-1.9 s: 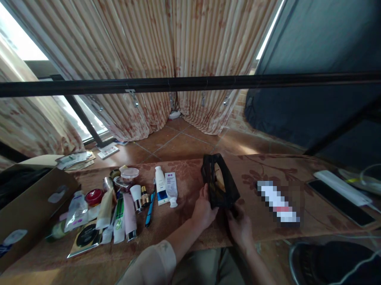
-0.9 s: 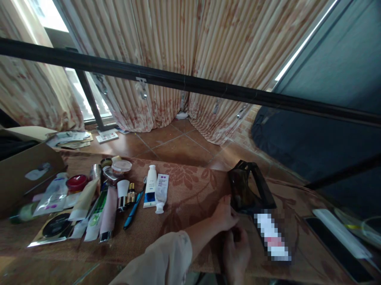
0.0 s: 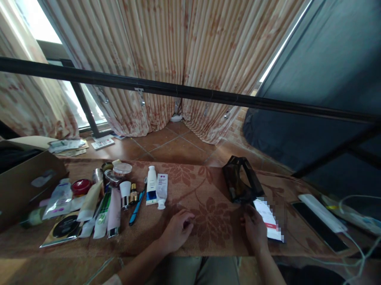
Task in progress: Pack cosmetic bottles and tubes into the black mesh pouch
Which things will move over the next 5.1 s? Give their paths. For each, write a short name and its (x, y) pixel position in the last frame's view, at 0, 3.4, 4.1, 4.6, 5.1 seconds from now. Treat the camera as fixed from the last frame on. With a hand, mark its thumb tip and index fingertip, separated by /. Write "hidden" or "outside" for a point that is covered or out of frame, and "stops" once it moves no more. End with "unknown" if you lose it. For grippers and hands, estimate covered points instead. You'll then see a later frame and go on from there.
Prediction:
empty black mesh pouch: hidden (134, 202) (175, 215) (186, 212) (185, 208)
left hand: (191, 226)/(197, 220) (101, 208)/(104, 207) (165, 226)/(164, 209) (177, 247)/(174, 216) (174, 236)/(179, 230)
right hand: (246, 213)/(249, 206) (183, 221)/(183, 216) (194, 214)/(193, 209) (193, 219)/(192, 210) (192, 218)/(187, 214)

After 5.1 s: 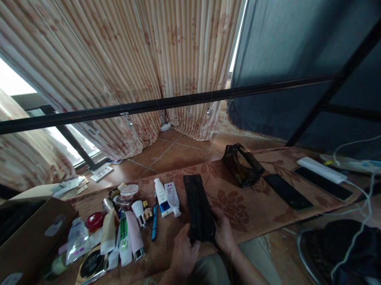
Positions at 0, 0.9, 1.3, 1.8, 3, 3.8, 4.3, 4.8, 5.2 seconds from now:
left hand: (197, 238)/(200, 231) (199, 235)/(198, 234) (196, 234)/(200, 236) (198, 236)/(198, 240) (198, 237)/(198, 242) (201, 241)/(198, 238) stops
right hand: (209, 215)/(203, 213) (209, 229)/(206, 231) (208, 231)/(208, 235) (209, 229)/(208, 231) (209, 229)/(208, 231) (209, 230)/(207, 229) (207, 232)/(206, 229) stops

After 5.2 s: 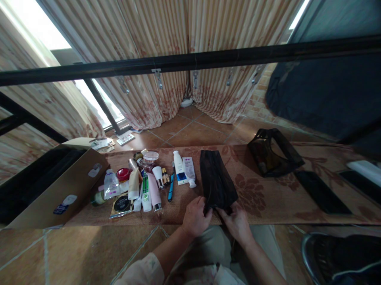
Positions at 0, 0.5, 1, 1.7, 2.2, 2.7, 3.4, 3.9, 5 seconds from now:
empty black mesh pouch: (218, 180) (218, 181) (218, 181) (218, 180) (218, 181) (217, 180) (216, 180) (216, 179) (211, 176)
left hand: (209, 209)/(208, 208) (209, 210)/(208, 208) (209, 210)/(208, 208) (210, 210)/(209, 208) (210, 210)/(209, 208) (219, 212)/(215, 187) (216, 200)/(219, 193) (214, 199)/(217, 196) (207, 196)/(214, 194)
right hand: (218, 206)/(219, 201) (218, 207)/(219, 201) (218, 207)/(219, 201) (218, 207)/(219, 202) (218, 207)/(219, 201) (219, 207)/(218, 200) (218, 207)/(218, 200) (219, 206)/(217, 200) (221, 201)/(218, 188)

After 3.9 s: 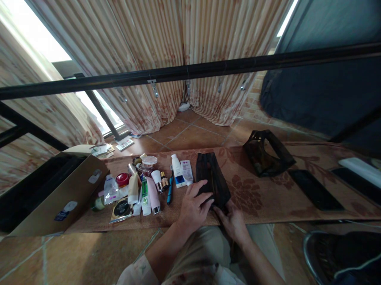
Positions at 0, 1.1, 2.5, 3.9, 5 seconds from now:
left hand: (211, 200)/(214, 197) (204, 198)/(211, 196) (192, 193)/(195, 187) (200, 194)/(199, 190) (199, 197)/(199, 189)
right hand: (216, 207)/(215, 201) (218, 202)/(214, 189) (221, 201)/(218, 194) (217, 196)/(219, 205) (217, 197)/(220, 204)

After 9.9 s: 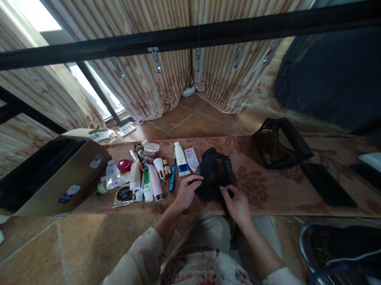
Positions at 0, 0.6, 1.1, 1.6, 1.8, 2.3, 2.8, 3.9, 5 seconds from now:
right hand: (222, 187)/(223, 195) (222, 187)/(223, 195) (222, 187)/(223, 194) (223, 187)/(222, 194) (223, 188)/(222, 194) (223, 189)/(223, 194) (224, 190)/(223, 186) (222, 193)/(223, 191) (227, 194)/(224, 192)

